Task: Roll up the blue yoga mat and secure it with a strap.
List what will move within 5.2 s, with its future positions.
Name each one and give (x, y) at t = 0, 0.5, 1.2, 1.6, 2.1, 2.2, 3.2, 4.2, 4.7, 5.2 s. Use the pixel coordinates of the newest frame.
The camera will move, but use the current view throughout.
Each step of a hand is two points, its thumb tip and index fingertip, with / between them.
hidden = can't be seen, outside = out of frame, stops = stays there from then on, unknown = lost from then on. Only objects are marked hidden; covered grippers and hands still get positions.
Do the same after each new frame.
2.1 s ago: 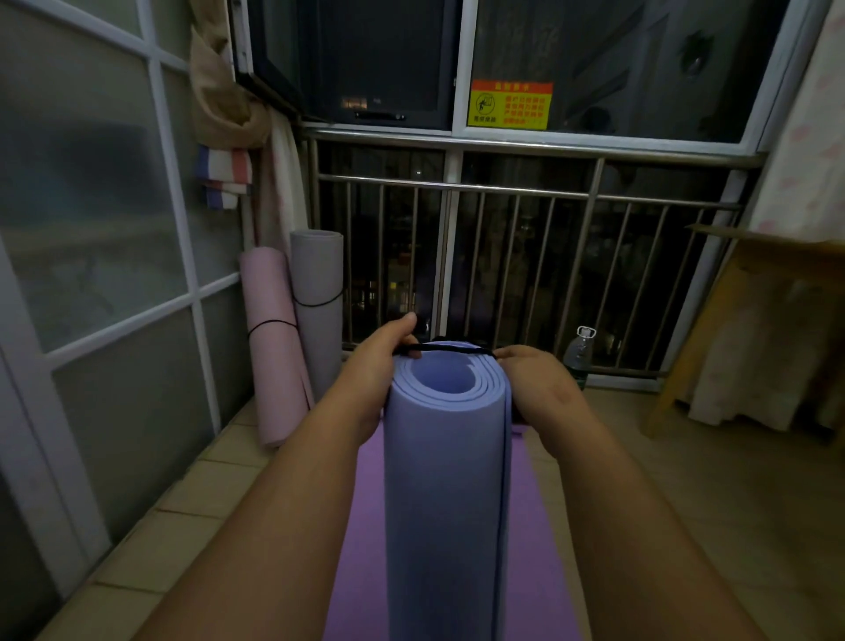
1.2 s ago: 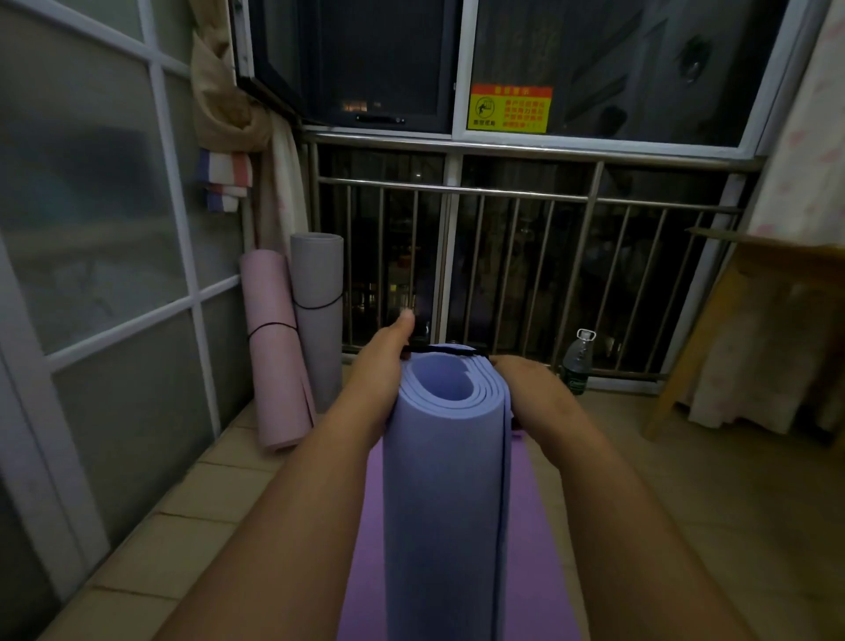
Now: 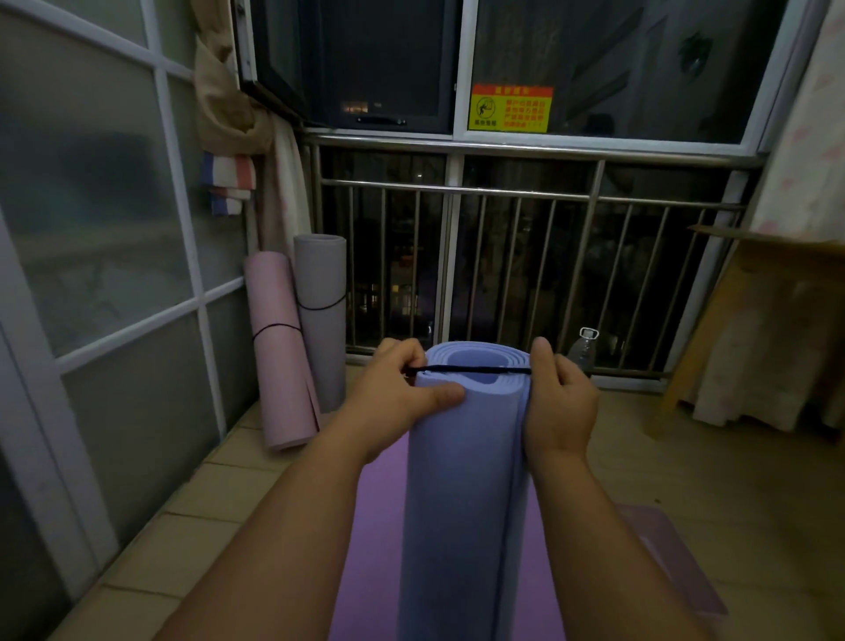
blue yoga mat: (463, 509) (445, 506) (442, 506) (435, 512) (444, 520) (447, 520) (436, 519) (434, 539) (442, 554) (437, 551)
black elastic strap: (467, 370) (455, 358) (448, 378) (438, 409) (450, 439) (453, 440) (439, 445) (436, 479) (442, 576) (437, 599)
left hand: (458, 384)/(421, 375) (440, 361)/(412, 375) (416, 388)/(418, 386) (383, 392)/(387, 418) (398, 420)/(399, 440) (405, 421)/(404, 441) (388, 432)/(394, 428) (393, 438)/(396, 453) (378, 532)/(381, 557) (376, 546)/(387, 582)
right hand: (537, 338)/(525, 384) (463, 381)/(492, 369) (456, 375)/(471, 375) (488, 400)/(483, 427) (505, 429)/(504, 434) (506, 417)/(502, 437) (483, 420)/(487, 437) (478, 428)/(476, 443) (486, 519)/(482, 547) (483, 545)/(480, 564)

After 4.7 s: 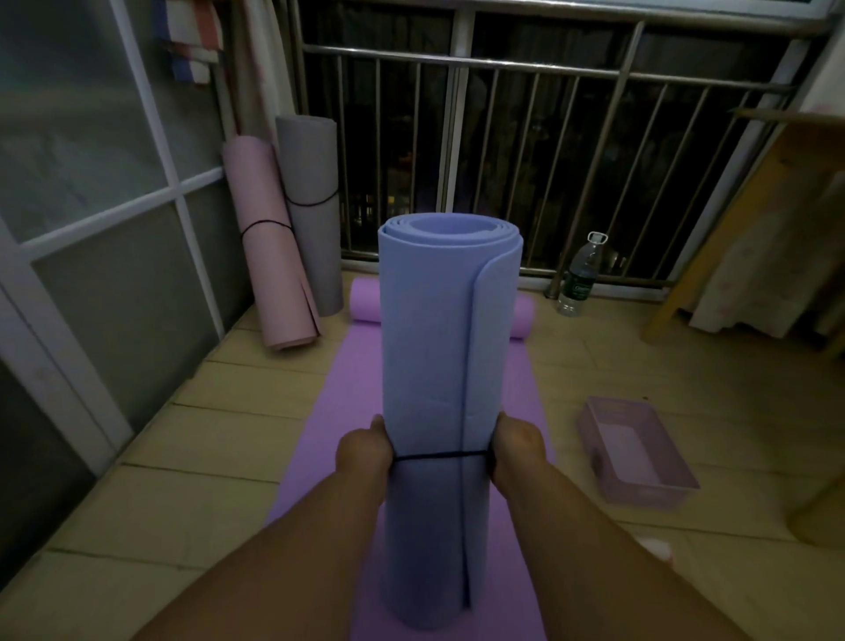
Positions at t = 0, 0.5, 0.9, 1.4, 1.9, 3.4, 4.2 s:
blue yoga mat: (442, 436) (438, 431) (427, 427) (434, 415) (414, 347) (297, 210) (231, 278)
black elastic strap: (442, 455) (438, 472) (430, 461) (434, 438) (420, 373) (255, 160) (226, 239)
left hand: (381, 416)/(384, 438) (379, 428)/(390, 459) (361, 413)/(367, 440) (400, 366)/(402, 368) (412, 324)/(370, 294) (191, 15)/(179, 31) (202, 155)/(185, 169)
right hand: (486, 406)/(480, 432) (483, 427)/(479, 444) (487, 402)/(485, 428) (486, 389)/(474, 378) (448, 334)/(460, 302) (240, 61)/(259, 46) (224, 177)/(236, 177)

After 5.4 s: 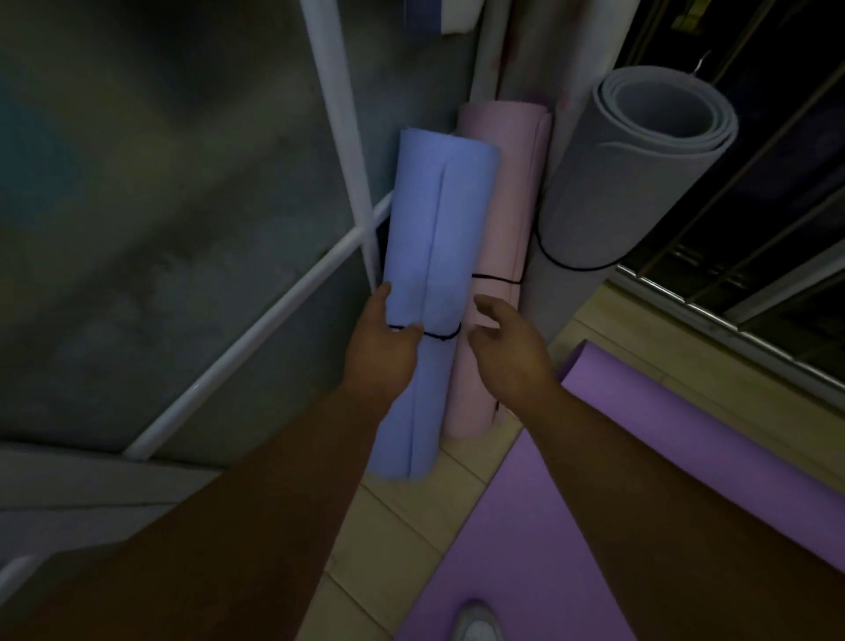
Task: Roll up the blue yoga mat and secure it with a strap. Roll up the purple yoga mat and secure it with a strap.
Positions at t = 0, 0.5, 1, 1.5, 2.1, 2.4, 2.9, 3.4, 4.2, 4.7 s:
left hand: (423, 319)/(395, 284) (286, 515)/(261, 409) outside outside outside outside outside outside outside outside
right hand: (479, 328)/(480, 299) (402, 538)/(422, 460) outside outside outside outside outside outside outside outside

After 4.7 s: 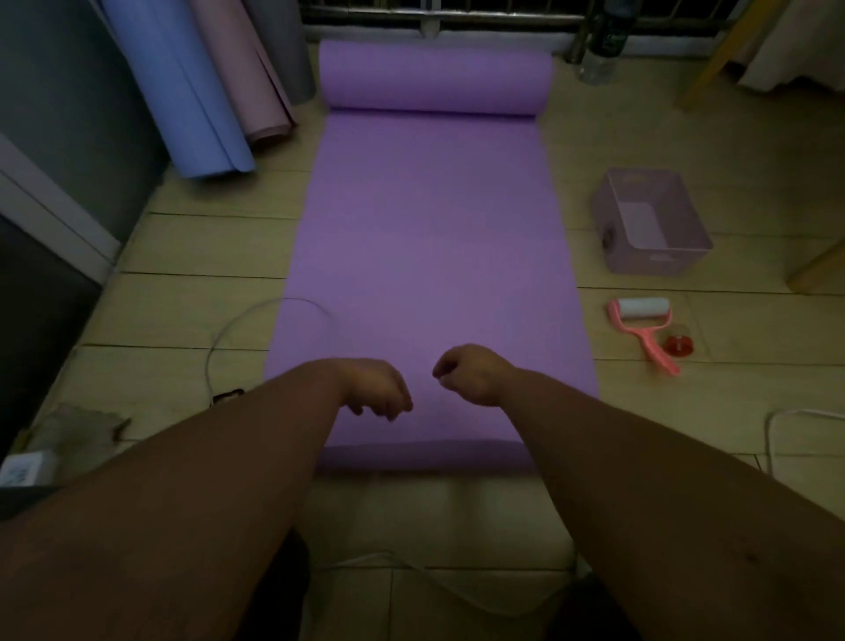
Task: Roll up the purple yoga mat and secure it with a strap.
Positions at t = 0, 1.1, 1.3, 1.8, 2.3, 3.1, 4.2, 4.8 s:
left hand: (396, 413)/(410, 407) (404, 361)/(401, 366) (407, 382)/(417, 358) (411, 411)/(410, 377) (409, 420)/(409, 406) (412, 401)/(412, 386) (409, 413)/(412, 388) (420, 418)/(421, 378)
right hand: (445, 376)/(436, 373) (451, 424)/(435, 354) (450, 418)/(445, 373) (440, 422)/(444, 387) (450, 421)/(445, 397) (447, 395)/(445, 380) (444, 421)/(439, 390) (449, 420)/(444, 384)

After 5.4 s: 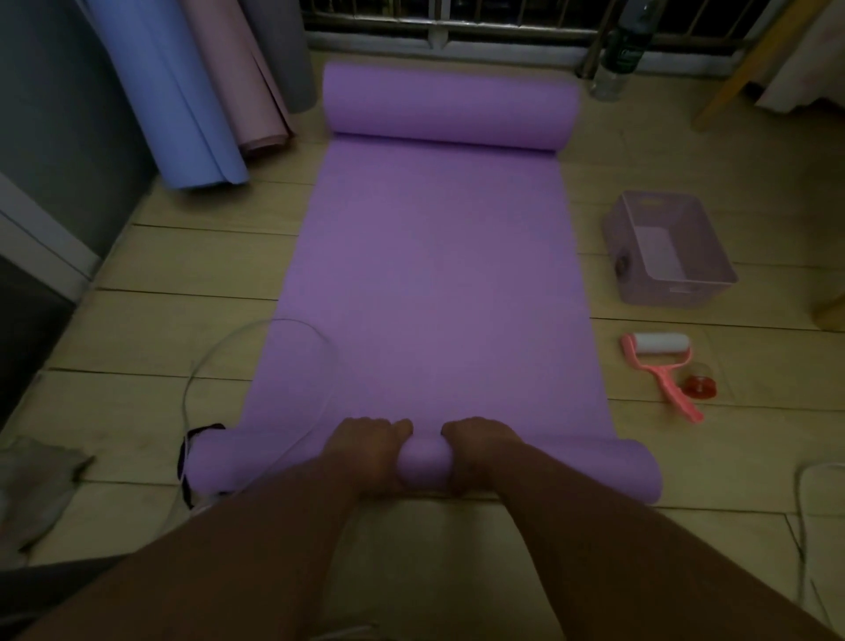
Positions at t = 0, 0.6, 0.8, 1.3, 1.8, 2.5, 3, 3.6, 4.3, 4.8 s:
purple yoga mat: (433, 284) (435, 286) (435, 287) (435, 285) (435, 290) (436, 296) (437, 300) (436, 300) (435, 303) (435, 312)
left hand: (409, 476)/(407, 430) (407, 492)/(411, 441) (402, 497)/(414, 440) (397, 477)/(409, 429) (407, 492)/(422, 429) (406, 490)/(413, 438) (409, 498)/(417, 438) (414, 491)/(419, 435) (411, 486)/(419, 432) (412, 500)/(429, 430)
right hand: (447, 482)/(445, 436) (446, 494)/(441, 447) (443, 493)/(441, 447) (453, 488)/(446, 444) (456, 486)/(450, 443) (446, 500)/(441, 447) (448, 495)/(440, 447) (440, 491)/(433, 435) (441, 503)/(439, 432) (447, 492)/(442, 449)

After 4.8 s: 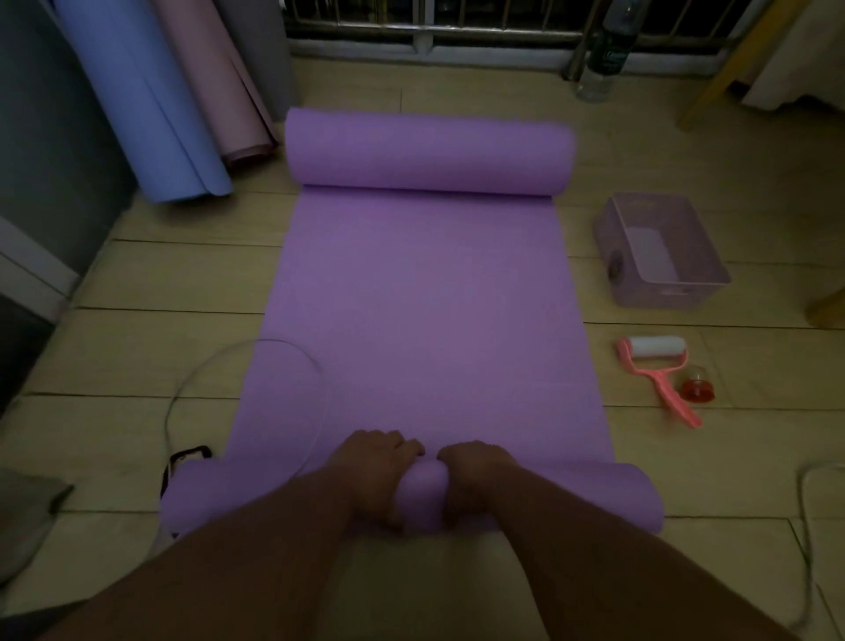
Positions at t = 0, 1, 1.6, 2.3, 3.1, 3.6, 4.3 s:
left hand: (406, 521)/(422, 446) (407, 511)/(417, 454) (401, 510)/(415, 451) (408, 509)/(417, 438) (405, 501)/(406, 434) (407, 507)/(410, 430) (406, 494)/(405, 439)
right hand: (442, 511)/(437, 465) (445, 528)/(434, 449) (436, 523)/(434, 450) (441, 515)/(436, 447) (442, 494)/(438, 440) (448, 490)/(445, 448) (443, 503)/(433, 434)

